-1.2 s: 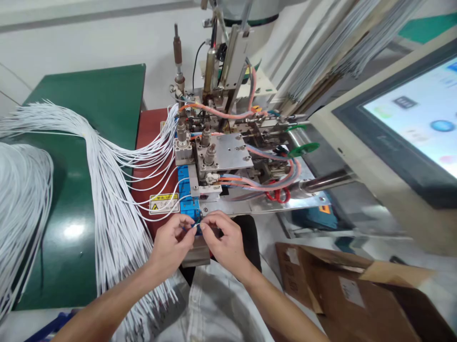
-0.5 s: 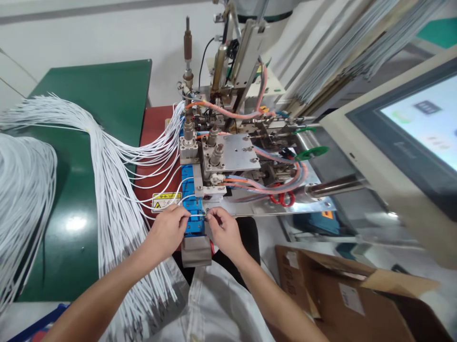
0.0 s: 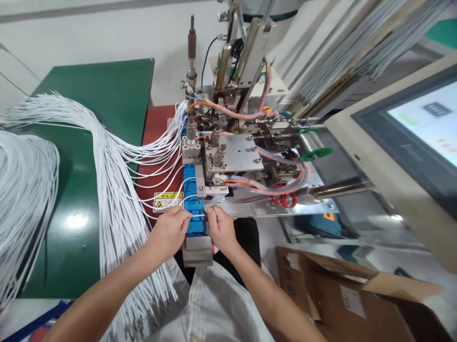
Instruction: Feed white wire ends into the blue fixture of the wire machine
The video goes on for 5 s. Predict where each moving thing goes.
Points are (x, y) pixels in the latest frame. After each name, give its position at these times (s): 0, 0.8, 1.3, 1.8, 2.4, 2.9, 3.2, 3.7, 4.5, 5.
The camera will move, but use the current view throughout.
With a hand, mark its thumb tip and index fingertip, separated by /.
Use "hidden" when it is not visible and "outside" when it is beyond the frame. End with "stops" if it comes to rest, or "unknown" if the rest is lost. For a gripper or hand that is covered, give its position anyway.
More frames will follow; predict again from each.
white wire: (196, 216) (183, 201) stops
white wire: hidden (163, 255) (199, 238) (206, 226) (203, 225) (201, 222) (202, 231) (201, 224) (197, 216) (196, 215)
left hand: (188, 217)/(194, 219) (166, 266)/(161, 271) (189, 244)/(195, 237) (201, 227)/(206, 225) (198, 226)/(203, 230) (196, 225)/(201, 224) (197, 233)/(202, 239) (198, 229)/(200, 213) (186, 217)/(193, 217) (185, 215)/(191, 217)
right hand: (209, 209)/(209, 222) (231, 215)/(224, 230) (219, 238)/(211, 235) (218, 221)/(210, 223) (208, 222)/(207, 227) (208, 222)/(206, 226) (206, 229)/(207, 237) (207, 222)/(206, 226) (212, 215)/(209, 220) (212, 209)/(209, 216)

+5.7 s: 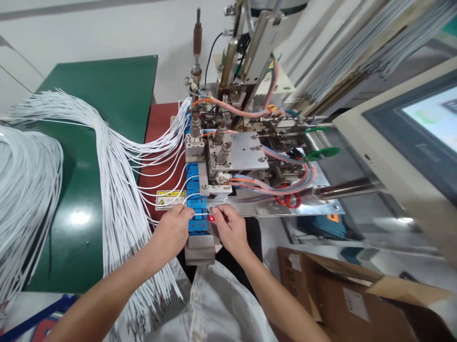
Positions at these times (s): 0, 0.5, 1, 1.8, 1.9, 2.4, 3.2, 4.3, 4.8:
white wire: (198, 215) (198, 215) (183, 198) stops
white wire: hidden hidden (166, 257) (213, 228) (213, 228) (211, 228) (207, 228) (206, 228) (201, 218)
left hand: (187, 216)/(194, 217) (187, 219)/(192, 217) (170, 264)/(165, 269) (208, 232)/(215, 223) (207, 233)/(214, 228) (204, 229)/(208, 232) (201, 230)/(205, 234) (203, 232)/(207, 218) (189, 223)/(196, 220)
right hand: (216, 209)/(212, 216) (213, 205)/(215, 219) (237, 207)/(228, 219) (225, 225)/(217, 223) (220, 226)/(216, 228) (219, 226)/(213, 227) (213, 227)/(212, 231) (211, 224)/(211, 230) (216, 216)/(213, 221)

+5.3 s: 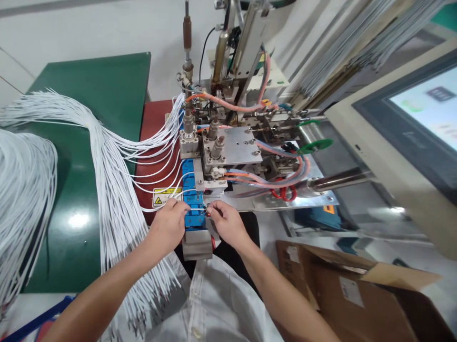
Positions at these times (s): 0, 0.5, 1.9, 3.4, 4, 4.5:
white wire: (194, 209) (193, 210) (178, 198) stops
white wire: hidden hidden (164, 248) (200, 223) (200, 226) (200, 221)
left hand: (182, 210)/(189, 210) (183, 209)/(189, 211) (168, 259)/(166, 262) (198, 223)/(202, 229) (197, 229)/(201, 233) (197, 225)/(199, 225)
right hand: (208, 208)/(208, 215) (207, 203)/(208, 214) (239, 200)/(231, 216) (207, 220)/(205, 225) (206, 224)/(206, 231) (207, 221)/(204, 229)

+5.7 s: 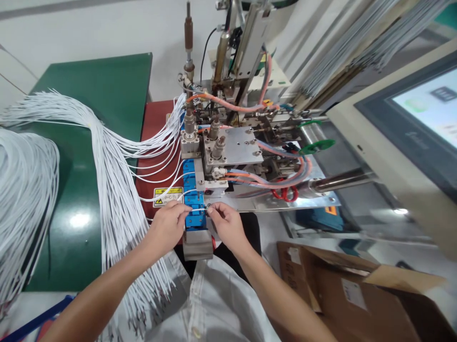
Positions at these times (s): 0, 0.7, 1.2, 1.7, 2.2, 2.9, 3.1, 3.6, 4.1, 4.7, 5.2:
white wire: (196, 210) (195, 210) (185, 197) (182, 196) stops
white wire: hidden hidden hidden (165, 252) (205, 224) (206, 222) (207, 226) (204, 219) (203, 220) (201, 218) (198, 221)
left hand: (185, 211)/(192, 211) (182, 212)/(190, 212) (179, 215)/(189, 204) (166, 258)/(162, 265) (195, 228)/(199, 222) (201, 233)/(209, 222) (203, 227)/(209, 227) (201, 222)/(204, 223) (199, 222)/(202, 223) (198, 222)/(200, 222) (195, 222)/(200, 223)
right hand: (208, 208)/(210, 216) (209, 203)/(211, 216) (224, 197)/(219, 210) (229, 202)/(224, 217) (225, 222)/(220, 222) (216, 220)/(212, 227) (219, 216)/(213, 222) (211, 218)/(208, 222) (209, 219)/(206, 223) stops

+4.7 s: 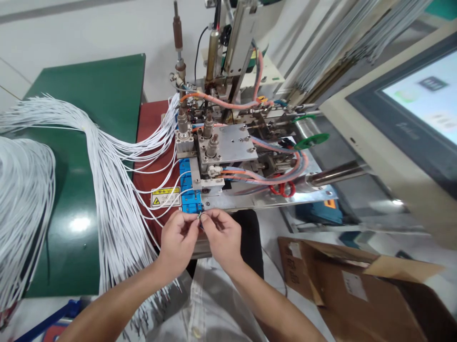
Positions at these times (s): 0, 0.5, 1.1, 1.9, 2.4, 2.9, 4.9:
white wire: (199, 218) (195, 220) (198, 216) (193, 209) (192, 209) (192, 210) (173, 194)
left hand: (195, 221)/(197, 221) (193, 222)/(198, 222) (198, 220)/(196, 213) (183, 212)/(191, 212) stops
right hand: (203, 216)/(201, 221) (204, 218)/(202, 223) (206, 216)/(203, 219) (208, 209)/(207, 214) (206, 205)/(206, 212) (210, 200)/(211, 213) unknown

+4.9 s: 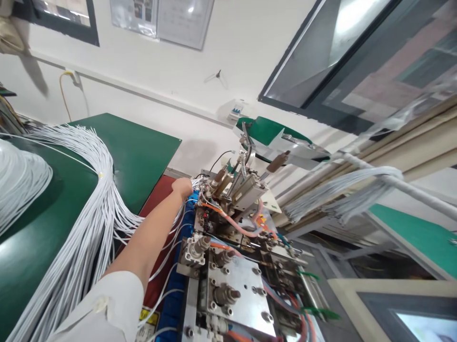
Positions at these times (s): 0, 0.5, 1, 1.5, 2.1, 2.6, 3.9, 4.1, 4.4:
bunch of white wires with connectors: hidden (157, 182) (163, 189) stops

